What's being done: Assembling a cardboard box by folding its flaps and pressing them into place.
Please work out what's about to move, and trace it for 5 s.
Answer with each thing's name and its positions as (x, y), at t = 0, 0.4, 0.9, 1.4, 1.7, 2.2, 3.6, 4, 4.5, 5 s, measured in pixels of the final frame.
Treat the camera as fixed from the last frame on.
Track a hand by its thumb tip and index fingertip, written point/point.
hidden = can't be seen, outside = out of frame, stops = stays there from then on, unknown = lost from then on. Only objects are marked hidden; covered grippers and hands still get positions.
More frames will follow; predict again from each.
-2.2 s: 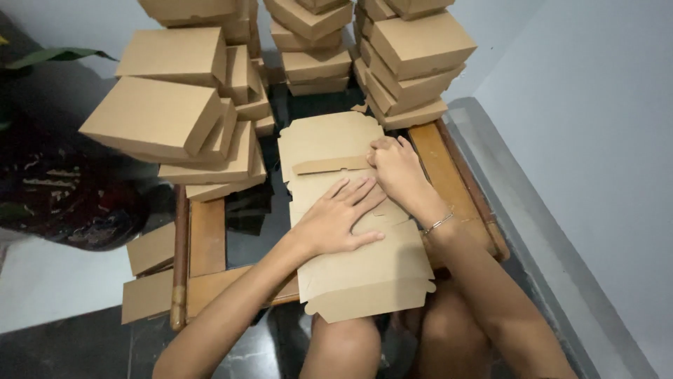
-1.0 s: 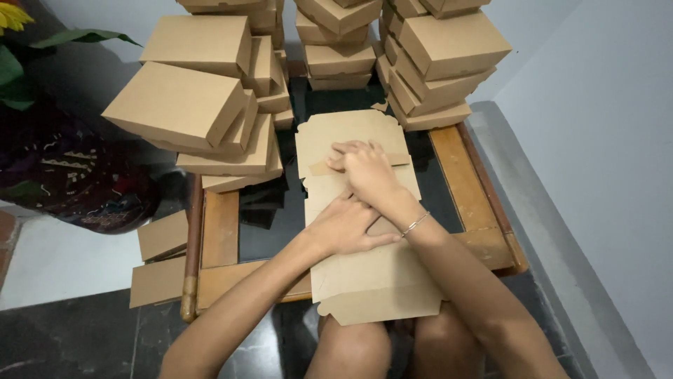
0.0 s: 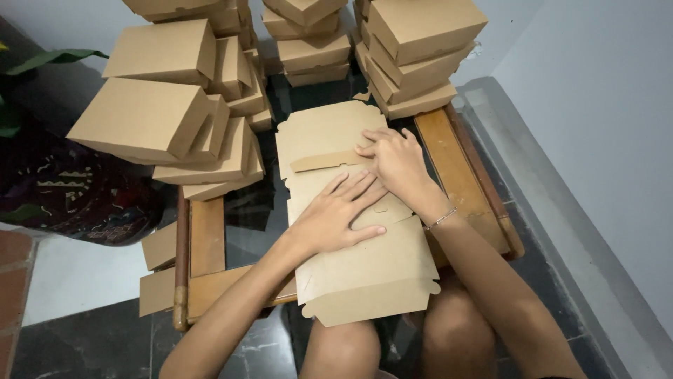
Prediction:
flat brown cardboard box blank: (361, 237) (362, 236) (360, 236) (356, 231) (354, 232) (354, 231) (382, 210) (393, 172) (375, 189) (382, 191)
left hand: (385, 232)/(384, 190) (384, 233)/(384, 191) (377, 232)/(376, 196) (371, 229)/(368, 203) (365, 230)/(369, 196) (370, 228)/(369, 204) (276, 142)/(283, 147) (276, 193)/(276, 196) (291, 224)/(293, 209) (285, 244)/(300, 214)
right hand: (381, 158)/(357, 152) (384, 157)/(361, 152) (360, 167)/(347, 166) (321, 169)/(315, 171) (306, 172)/(305, 172) (327, 165)/(319, 149) (408, 163)/(417, 111) (330, 214)/(329, 171) (306, 236)/(292, 205) (303, 244)/(304, 214)

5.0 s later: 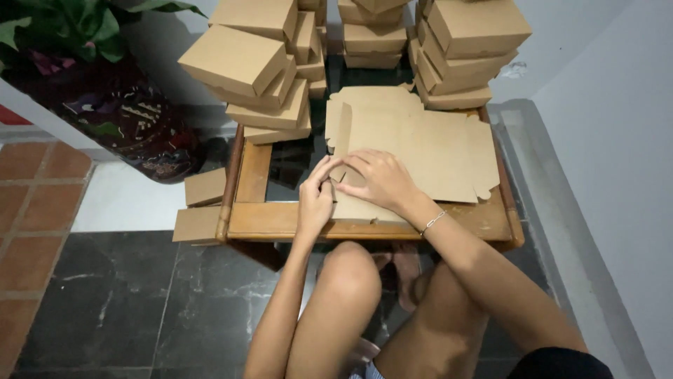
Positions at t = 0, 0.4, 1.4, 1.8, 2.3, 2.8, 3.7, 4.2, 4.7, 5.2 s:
flat brown cardboard box blank: (416, 154) (414, 152) (407, 141) stops
left hand: (324, 184)/(342, 161) (328, 184)/(339, 168) (335, 166)/(337, 166) (334, 161)/(341, 155) (337, 159)/(336, 137) (333, 155)/(340, 140) (331, 154)/(338, 141) (331, 154)/(338, 141) (331, 154)/(338, 142) (333, 153)/(336, 148)
right hand: (340, 186)/(345, 163) (337, 188)/(342, 169) (343, 168)/(344, 166) (343, 164)/(345, 166) (346, 164)/(344, 162) (349, 169)/(341, 171) (351, 166)/(342, 171) (348, 165)/(342, 171) (352, 163)/(340, 169) (361, 168)/(348, 171)

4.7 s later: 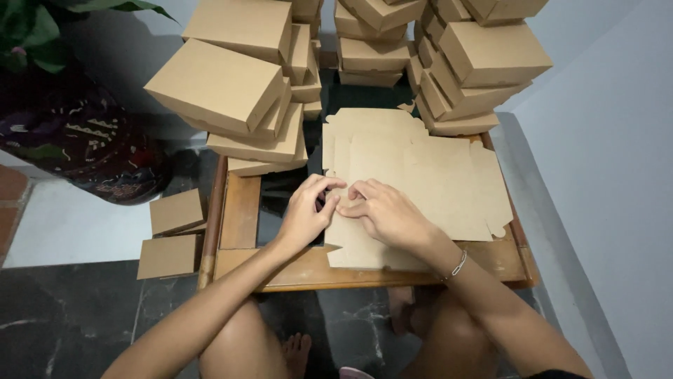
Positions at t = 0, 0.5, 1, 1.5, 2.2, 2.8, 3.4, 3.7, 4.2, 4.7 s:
left hand: (336, 198)/(344, 185) (340, 199)/(343, 192) (353, 209)/(348, 208) (357, 212)/(351, 204) (364, 224)/(361, 218) (362, 220)/(360, 218) (361, 223)/(360, 215) (363, 221)/(356, 218) (365, 212)/(360, 212) (357, 204)/(358, 204)
right hand: (363, 212)/(348, 218) (376, 222)/(359, 223) (382, 236)/(377, 208) (382, 230)/(378, 217) (376, 229)/(375, 224) (388, 228)/(381, 225) (376, 225)/(379, 223) (373, 225)/(378, 223) (374, 216)/(373, 216) (375, 206)/(375, 213)

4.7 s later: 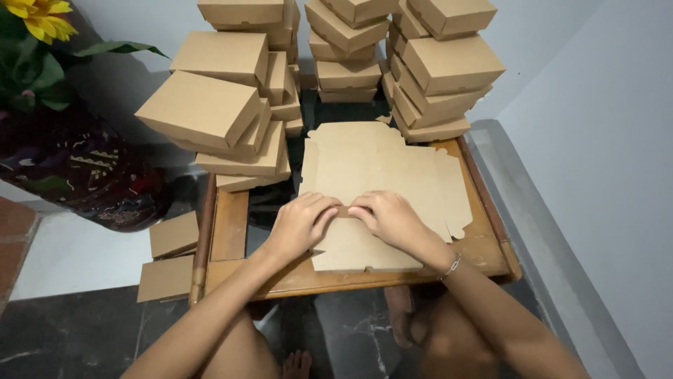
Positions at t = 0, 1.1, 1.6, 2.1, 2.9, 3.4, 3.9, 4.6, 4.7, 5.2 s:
left hand: (336, 210)/(337, 209) (325, 208)/(326, 199) (334, 211)/(330, 210) (313, 207)/(327, 210) (313, 207)/(327, 207) (324, 206)/(329, 210) (319, 224)/(320, 203) (314, 209)/(317, 210) (313, 206)/(315, 206) (355, 232)/(355, 205)
right hand: (353, 210)/(354, 217) (358, 216)/(354, 198) (383, 222)/(359, 221) (359, 216)/(334, 225) (363, 216)/(330, 225) (398, 220)/(360, 226) (398, 216)/(378, 212) (383, 243)/(379, 210) (382, 247)/(380, 210) (371, 244)/(374, 217)

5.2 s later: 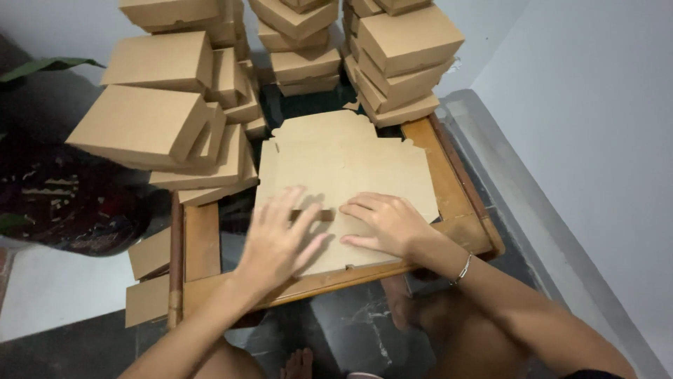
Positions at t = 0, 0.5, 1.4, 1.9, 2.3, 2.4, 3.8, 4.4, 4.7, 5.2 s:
flat brown cardboard box blank: (349, 183) (341, 184) (342, 183) (341, 183) (342, 185) (343, 184) (337, 183) stops
left hand: (325, 230)/(320, 203) (326, 222)/(329, 218) (328, 224)/(330, 219) (326, 225)/(330, 217) (332, 229)/(333, 222) (332, 229)/(333, 221) (331, 226)/(326, 219) (332, 226)/(330, 212) stops
right hand: (344, 240)/(345, 211) (342, 245)/(338, 213) (346, 230)/(344, 218) (339, 211)/(347, 215) (339, 215)/(347, 197) stops

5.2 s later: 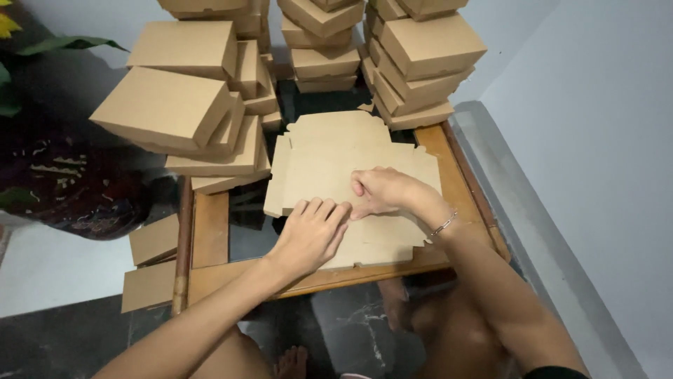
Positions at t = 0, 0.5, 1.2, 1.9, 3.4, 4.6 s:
left hand: (347, 223)/(346, 206) (347, 224)/(344, 210) (342, 222)/(343, 211) (298, 208)/(309, 209) (368, 210)/(365, 205) (363, 213)/(365, 212)
right hand: (356, 218)/(364, 196) (353, 221)/(364, 196) (369, 219)/(372, 196) (370, 257)/(372, 210) (388, 209)/(383, 206) (395, 211)/(399, 174)

